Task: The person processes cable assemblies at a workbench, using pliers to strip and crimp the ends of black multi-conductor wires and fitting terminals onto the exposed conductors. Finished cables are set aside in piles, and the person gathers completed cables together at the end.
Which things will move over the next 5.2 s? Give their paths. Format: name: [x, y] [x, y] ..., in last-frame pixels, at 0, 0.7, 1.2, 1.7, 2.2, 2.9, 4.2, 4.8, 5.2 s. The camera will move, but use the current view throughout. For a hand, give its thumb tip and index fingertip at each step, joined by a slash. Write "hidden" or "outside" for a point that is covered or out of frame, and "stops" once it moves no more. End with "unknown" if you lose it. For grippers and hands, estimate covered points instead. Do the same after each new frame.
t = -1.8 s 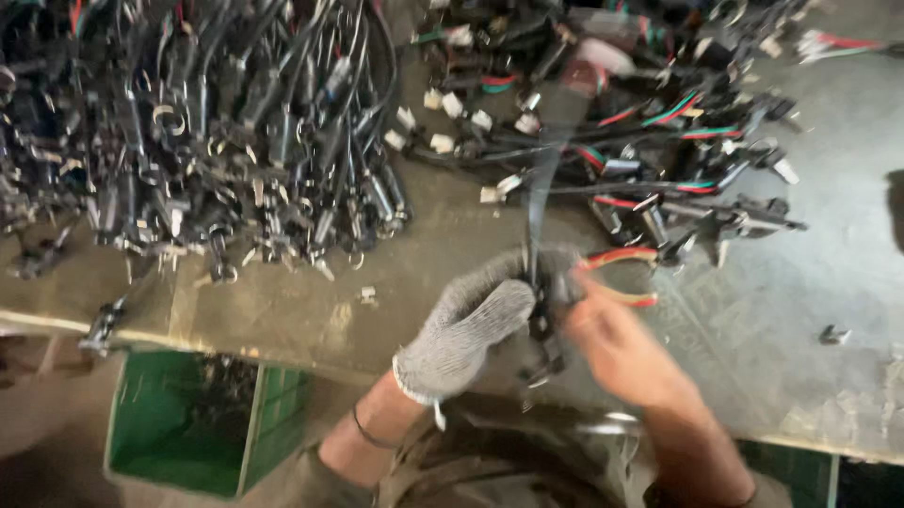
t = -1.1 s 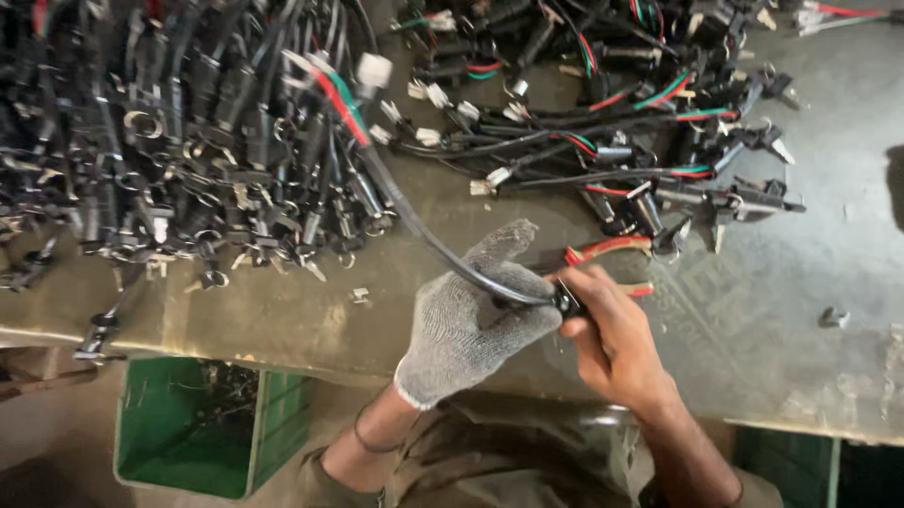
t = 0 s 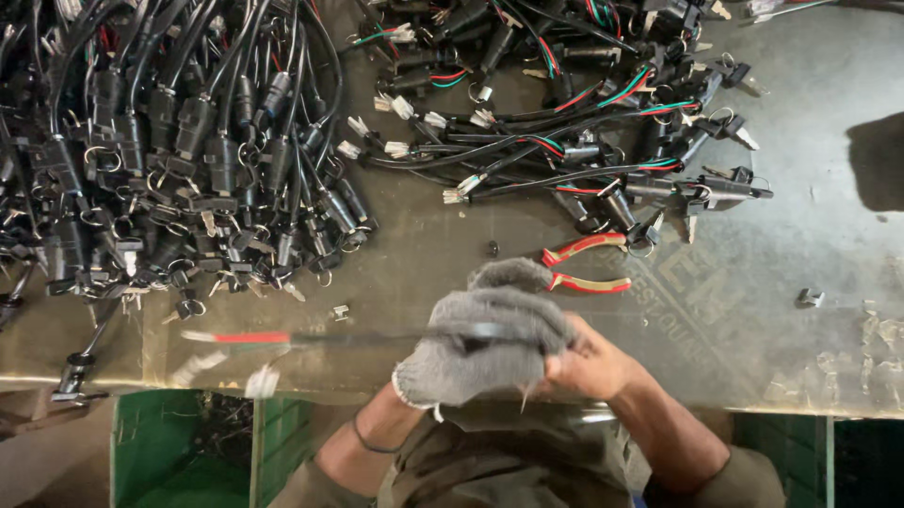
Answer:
red and yellow pliers: [562, 268] [558, 271] [550, 305] [546, 308] [547, 324] [553, 326] [539, 273] stops
black key switch with cable: [424, 333] [481, 204] [567, 262] [550, 244] [551, 245] [568, 249] hidden hidden hidden
black key switch with cable: hidden hidden hidden hidden hidden hidden hidden [531, 199] [529, 242]
left hand: [535, 370]/[550, 352] [487, 297]/[499, 277] [489, 323]/[504, 280] [517, 347]/[489, 262] [489, 327]/[489, 281] [505, 347]/[497, 285] [228, 241]/[166, 181] [550, 290]/[525, 217] [490, 322]/[501, 298]
right hand: [554, 371]/[519, 320] [550, 291]/[573, 248] [554, 311]/[541, 277] [534, 322]/[542, 291] [532, 317]/[558, 312] [531, 314]/[565, 317] [542, 207]/[568, 163] [574, 243]/[571, 240] [550, 257]/[516, 270]

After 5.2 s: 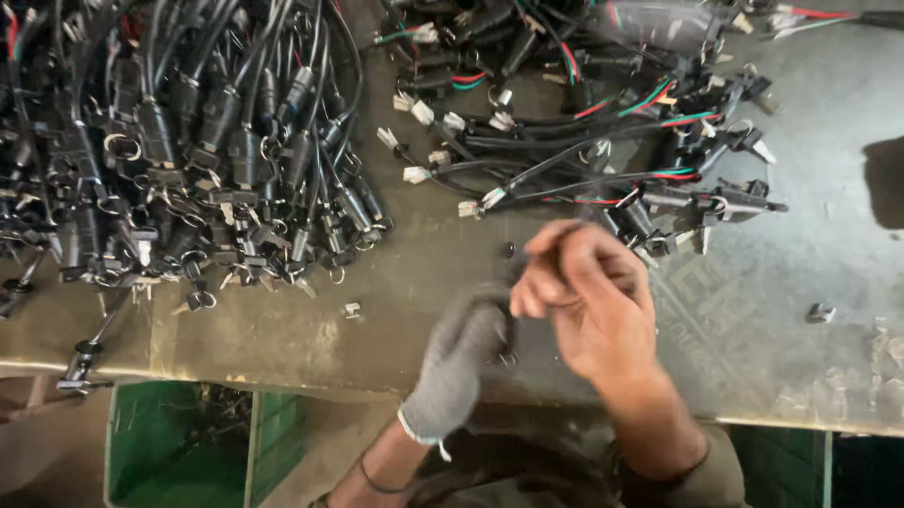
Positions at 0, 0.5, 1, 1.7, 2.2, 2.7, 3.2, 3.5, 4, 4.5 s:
black key switch with cable: [544, 247] [486, 355] [602, 355] [534, 244] [478, 313] [456, 301] [466, 261] [465, 284] [475, 323] [513, 205]
left hand: [500, 325]/[512, 301] [435, 300]/[446, 279] [606, 397]/[601, 361] [519, 322]/[536, 341] [548, 323]/[537, 303] [557, 330]/[542, 299] [543, 311]/[529, 279] [537, 317]/[537, 287] [543, 382]/[565, 346] [522, 288]/[530, 242]
right hand: [567, 262]/[531, 275] [521, 374]/[527, 360] [720, 339]/[625, 346] [599, 238]/[611, 166] [554, 306]/[592, 263] [571, 320]/[562, 283] [555, 318]/[558, 281] [557, 323]/[546, 302] [550, 357]/[528, 332] [536, 325]/[562, 267]

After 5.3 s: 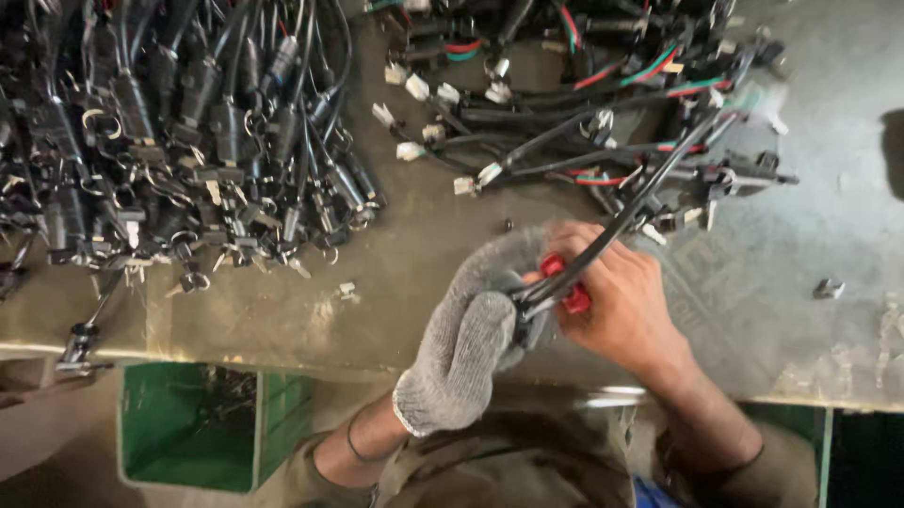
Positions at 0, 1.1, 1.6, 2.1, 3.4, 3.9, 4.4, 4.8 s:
red and yellow pliers: [564, 285] [545, 309] [554, 302] [567, 247] stops
black key switch with cable: [600, 243] [597, 208] [587, 280] hidden hidden hidden hidden hidden
black key switch with cable: [600, 110] [600, 110] [600, 110] hidden [516, 290] [678, 330] [549, 230] [468, 265]
left hand: [504, 306]/[525, 253] [506, 316]/[502, 254] [510, 348]/[513, 278] [307, 238]/[221, 193] [435, 242]/[475, 234] [653, 398]/[632, 318] [506, 286]/[533, 288] [521, 281]/[529, 262]
right hand: [557, 298]/[560, 266] [521, 318]/[536, 285] [532, 315]/[541, 284] [600, 149]/[597, 118] [523, 305]/[535, 311] outside/[860, 356] [618, 205]/[620, 148] [561, 288]/[555, 252]

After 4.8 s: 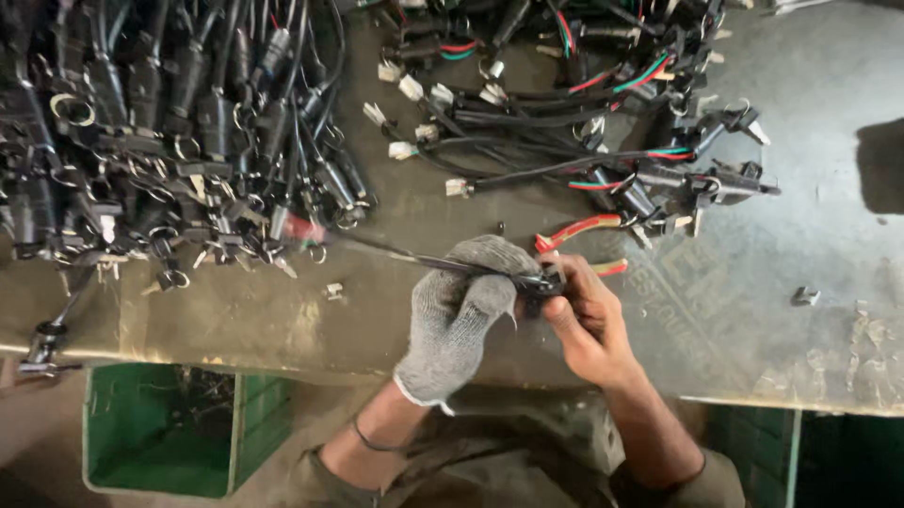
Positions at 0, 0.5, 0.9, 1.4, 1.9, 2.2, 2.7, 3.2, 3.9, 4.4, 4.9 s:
red and yellow pliers: [559, 247] [559, 247] [559, 247] [559, 247] [559, 247] [554, 255] [723, 263] [609, 275] [596, 267] [595, 275] [591, 283]
black key switch with cable: [459, 267] [442, 269] [445, 248] [447, 240] [435, 270] [404, 262] [415, 258] [428, 256] [443, 254] stops
left hand: [513, 285]/[522, 266] [535, 311]/[526, 273] [534, 299]/[526, 264] [528, 308]/[535, 267] [488, 288]/[497, 247] [422, 270]/[455, 264] [497, 293]/[512, 268] [495, 288]/[516, 255] [503, 282]/[526, 247] [498, 300]/[513, 274] [498, 296]/[531, 296]
right hand: [550, 291]/[545, 255] [548, 311]/[536, 272] [550, 301]/[529, 263] [544, 311]/[513, 282] [501, 312]/[512, 260] [548, 283]/[568, 218] [700, 276]/[676, 246] [592, 235]/[619, 222] [572, 242]/[646, 243] [567, 248]/[628, 259] [557, 248]/[620, 270]

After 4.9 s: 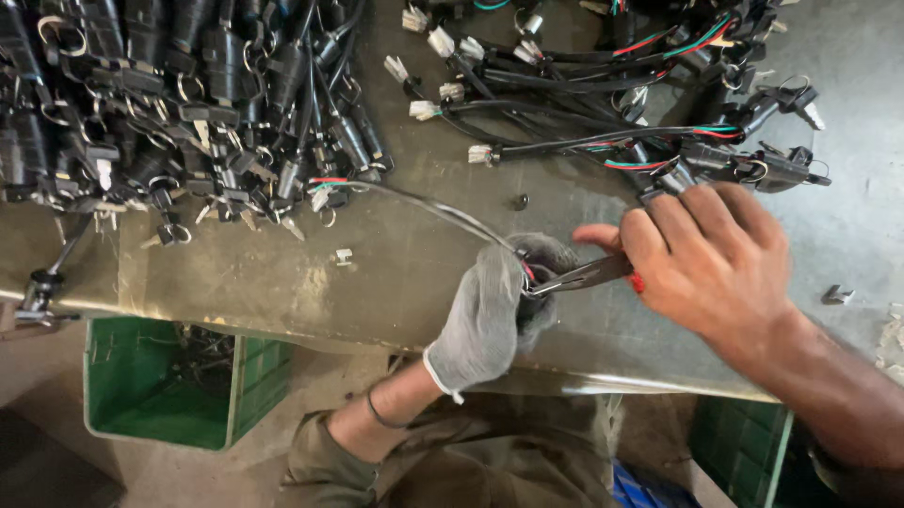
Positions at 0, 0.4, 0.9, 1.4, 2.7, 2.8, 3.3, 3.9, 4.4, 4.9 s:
red and yellow pliers: [621, 267] [605, 253] [618, 241] [618, 241] [618, 241] [618, 241] [618, 241] [604, 242] [576, 286] [566, 288]
black key switch with cable: [463, 220] [454, 213] [461, 236] [424, 296] [424, 274] [423, 285] [477, 196] [528, 172] [597, 199] [574, 201]
left hand: [516, 274]/[549, 276] [503, 256]/[526, 247] [511, 270]/[512, 271] [524, 293]/[519, 270] [523, 300]/[534, 292] [517, 315]/[530, 271] [514, 283]/[527, 282] [496, 262]/[514, 244] [519, 298]/[534, 254] [536, 327]/[514, 245]
right hand: [585, 227]/[653, 255] [581, 238]/[627, 229] [532, 272]/[550, 224] [546, 280]/[541, 240] [528, 289]/[528, 274] [525, 285]/[516, 282] [518, 298]/[498, 278] [593, 261]/[625, 236] [546, 288]/[557, 259] [542, 297]/[551, 267]

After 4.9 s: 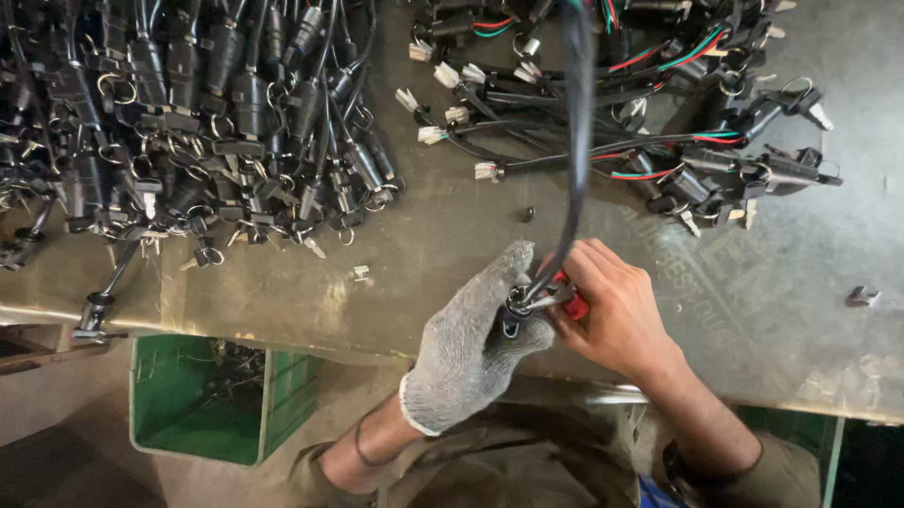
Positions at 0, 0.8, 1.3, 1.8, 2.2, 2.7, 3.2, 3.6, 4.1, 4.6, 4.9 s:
red and yellow pliers: [568, 295] [560, 297] [560, 280] [589, 237] stops
black key switch with cable: [573, 212] [623, 227] [603, 196] hidden hidden hidden hidden hidden hidden hidden hidden
black key switch with cable: [631, 143] [631, 143] [631, 143] [635, 139] [874, 118] [576, 339] [537, 259] [686, 334] [510, 201] [438, 294] [448, 311]
left hand: [544, 335]/[517, 256] [524, 315]/[507, 242] [525, 311]/[505, 241] unknown
right hand: [554, 307]/[561, 276] [538, 311]/[557, 290] [546, 288]/[557, 264] [641, 151]/[644, 131] outside/[833, 162] [653, 366]/[609, 365] [578, 286]/[567, 274] outside/[792, 371] [551, 281]/[549, 228] [570, 289]/[565, 242] [561, 293]/[554, 254]

